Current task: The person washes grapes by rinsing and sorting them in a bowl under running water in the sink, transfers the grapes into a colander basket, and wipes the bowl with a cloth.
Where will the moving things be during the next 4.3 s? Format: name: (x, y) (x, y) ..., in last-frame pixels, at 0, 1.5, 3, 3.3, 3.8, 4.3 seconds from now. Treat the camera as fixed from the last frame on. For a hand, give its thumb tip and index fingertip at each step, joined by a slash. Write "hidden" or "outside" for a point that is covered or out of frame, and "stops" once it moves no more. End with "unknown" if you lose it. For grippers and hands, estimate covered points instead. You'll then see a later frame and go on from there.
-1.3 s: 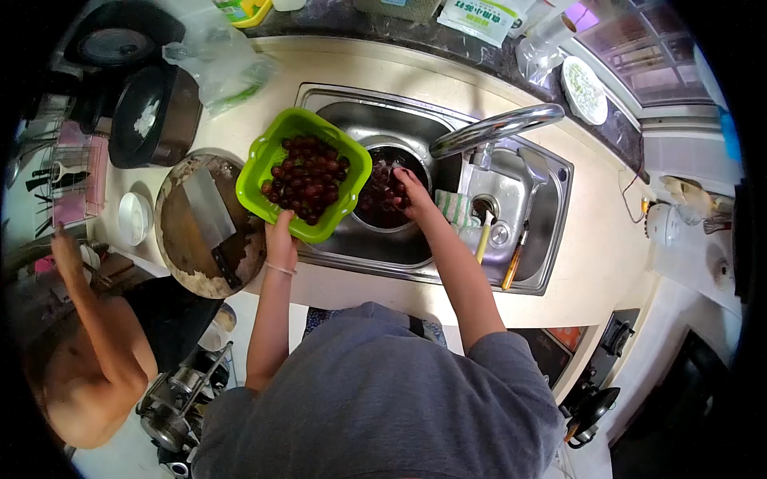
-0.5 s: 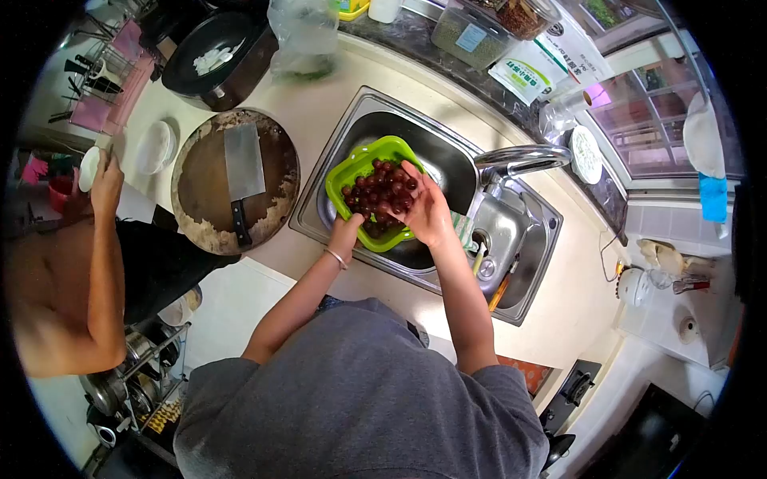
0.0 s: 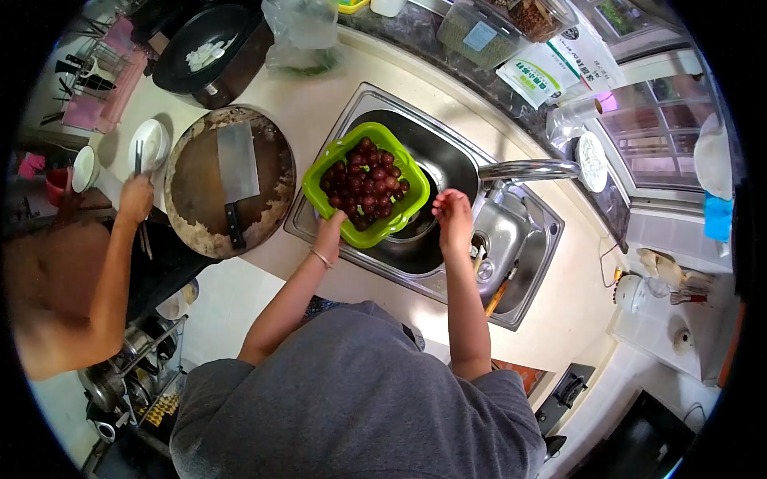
green and white colander basket: (366, 184) (351, 161) (397, 163) (395, 154) (379, 153) (363, 178)
pile of dark red grapes: (363, 183) (351, 161) (395, 164) (393, 156) (376, 155) (358, 180)
left hand: (343, 212)/(341, 207) (331, 187)/(327, 183) (375, 192)/(373, 182) (373, 183)/(374, 178) (359, 180)/(360, 175) (348, 200)/(345, 195)
right hand: (455, 194)/(447, 192) (404, 195)/(407, 191) (398, 199)/(401, 192) (388, 216)/(390, 209) (398, 196)/(400, 189) (445, 181)/(440, 182)

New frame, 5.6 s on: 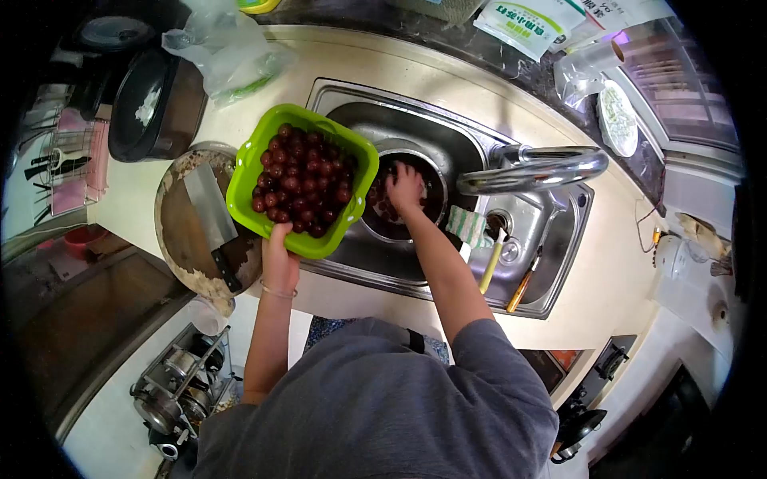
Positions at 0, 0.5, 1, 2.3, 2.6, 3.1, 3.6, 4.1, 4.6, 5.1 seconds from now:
green and white colander basket: (303, 181) (314, 185) (316, 190) (316, 180) (310, 181) (317, 189) (329, 190) (336, 201) (315, 191) (317, 195)
pile of dark red grapes: (303, 181) (316, 185) (316, 191) (320, 181) (315, 180) (321, 189) (329, 191) (336, 201) (317, 191) (320, 194)
left hand: (289, 224)/(283, 205) (298, 226)/(295, 208) (298, 229)/(298, 213) (302, 219)/(304, 204) (291, 221)/(292, 204) (299, 229)/(298, 210) (310, 228)/(306, 210) (317, 234)/(314, 219) (294, 229)/(294, 213) (298, 232)/(296, 214)
right hand: (391, 177)/(402, 163) (396, 223)/(392, 207) (395, 204)/(398, 195) (409, 196)/(414, 180) (390, 192)/(400, 173) (392, 210)/(389, 197) (399, 203)/(402, 191) (388, 201)/(391, 187) (401, 186)/(413, 173) (382, 204)/(379, 192)

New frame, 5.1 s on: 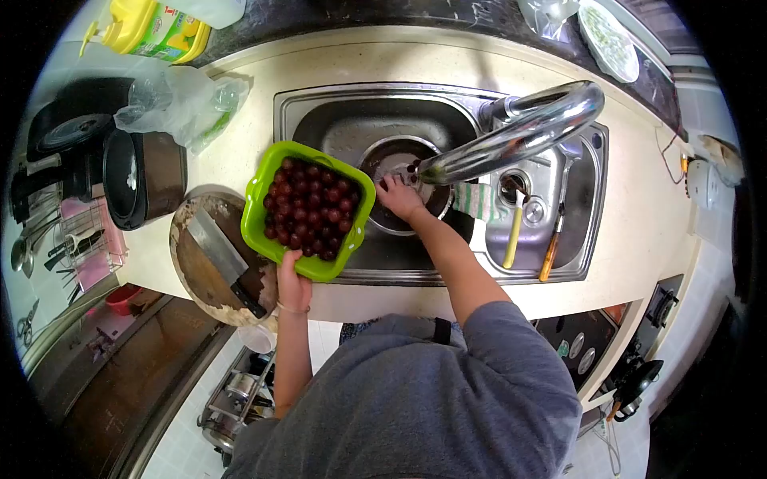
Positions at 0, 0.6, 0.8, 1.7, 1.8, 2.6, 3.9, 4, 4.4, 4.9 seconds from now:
green and white colander basket: (308, 211) (317, 209) (330, 214) (309, 210) (310, 210) (330, 221) (307, 232) (307, 240) (301, 243) (298, 233)
stainless steel bowl: (403, 184) (403, 184) (403, 184) (403, 184) (403, 184) (403, 184) (385, 186) (386, 192) (396, 177) (404, 167)
pile of dark red grapes: (310, 210) (321, 208) (324, 209) (310, 210) (312, 210) (330, 222) (308, 233) (308, 241) (303, 245) (299, 234)
left hand: (298, 253)/(293, 234) (310, 251)/(302, 229) (319, 256)/(313, 232) (298, 253)/(297, 235) (299, 252)/(300, 234) (319, 260)/(315, 240) (302, 275)/(301, 253) (300, 282)/(299, 260) (298, 285)/(300, 266) (291, 273)/(293, 258)
right hand: (385, 197)/(379, 185) (374, 206)/(373, 188) (321, 242)/(312, 221) (385, 205)/(381, 197) (389, 203)/(385, 197) (405, 205)/(395, 190) (430, 217)/(435, 178) (438, 219)/(437, 181) (440, 185)/(455, 168) (431, 186)/(428, 186)

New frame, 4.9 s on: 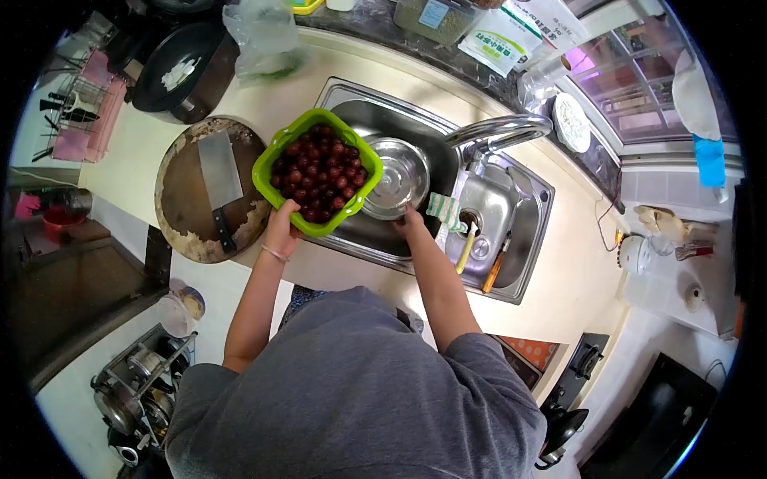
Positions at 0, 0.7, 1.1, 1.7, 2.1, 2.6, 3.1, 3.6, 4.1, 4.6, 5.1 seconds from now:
green and white colander basket: (318, 172) (317, 176) (310, 176) (311, 177) (312, 174) (297, 171) (292, 161) (311, 172) (310, 172) (329, 168) (335, 163)
stainless steel bowl: (389, 178) (391, 175) (391, 175) (389, 175) (392, 179) (372, 172) (362, 174) (400, 173) (369, 170) (372, 157) (370, 160)
pile of dark red grapes: (318, 174) (318, 177) (311, 176) (312, 178) (313, 175) (299, 171) (294, 162) (314, 173) (313, 173) (331, 168) (337, 165)
left hand: (296, 203)/(299, 194) (297, 205)/(301, 198) (292, 207)/(294, 195) (292, 209)/(292, 195) (290, 205)/(293, 196) (275, 208)/(278, 190) (273, 200)/(275, 181) (290, 204)/(293, 188) (288, 204)/(291, 189) (313, 195)/(313, 181) (320, 190)/(317, 175)
right hand: (405, 202)/(401, 202) (458, 172)/(469, 172) (419, 134)/(412, 149) (393, 203)/(391, 207) (408, 209)/(421, 203) (379, 209)/(375, 212) (364, 212)/(354, 211) (399, 202)/(396, 202) (380, 201)/(383, 198) (372, 195)/(370, 188) (363, 202)/(365, 185)

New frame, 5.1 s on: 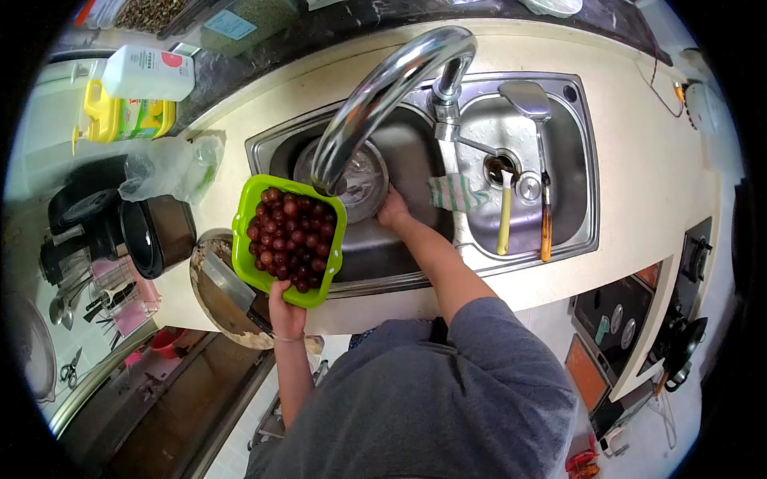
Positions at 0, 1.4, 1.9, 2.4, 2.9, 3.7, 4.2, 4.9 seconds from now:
green and white colander basket: (289, 239) (283, 256) (313, 240) (310, 225) (329, 215) (308, 235) (324, 213) (317, 190)
stainless steel bowl: (345, 178) (282, 244) stops
pile of dark red grapes: (291, 239) (266, 278) (293, 263) (289, 246) (308, 235) (287, 256) (306, 225) (316, 230)
left hand: (286, 281)/(283, 260) (284, 296)/(283, 278) (308, 276)/(306, 261) (305, 260)/(302, 245) (326, 249)/(320, 232) (309, 268)/(305, 252) (319, 232)/(297, 228) (316, 225)/(284, 216)
right hand: (374, 213)/(368, 193) (363, 177)/(363, 171) (350, 202)/(348, 186) (386, 185)/(391, 178) (348, 246)/(346, 237) (333, 224)/(325, 220) (364, 186)/(358, 180) (383, 167)/(379, 164)

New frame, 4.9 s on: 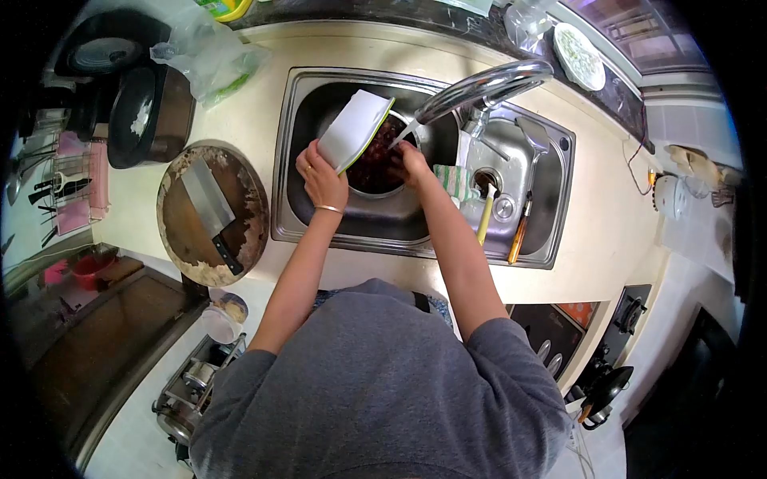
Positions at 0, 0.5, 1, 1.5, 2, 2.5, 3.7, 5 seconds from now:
green and white colander basket: (356, 132) (353, 150) (390, 164) (411, 129) (368, 137) (415, 175) (382, 168) (333, 152)
left hand: (336, 164)/(316, 141) (331, 169)/(329, 162) (367, 182)/(371, 178) (379, 132)/(376, 127) (342, 148)/(312, 117) (394, 177)/(396, 175) (347, 159)/(339, 168) (311, 169)/(276, 155)
right hand: (400, 144)/(395, 141) (412, 143)/(404, 144) (432, 176)/(430, 157) (464, 159)/(473, 127) (399, 151)/(398, 146) (458, 182)/(465, 176) (424, 178)/(428, 162) (401, 172)/(402, 163)

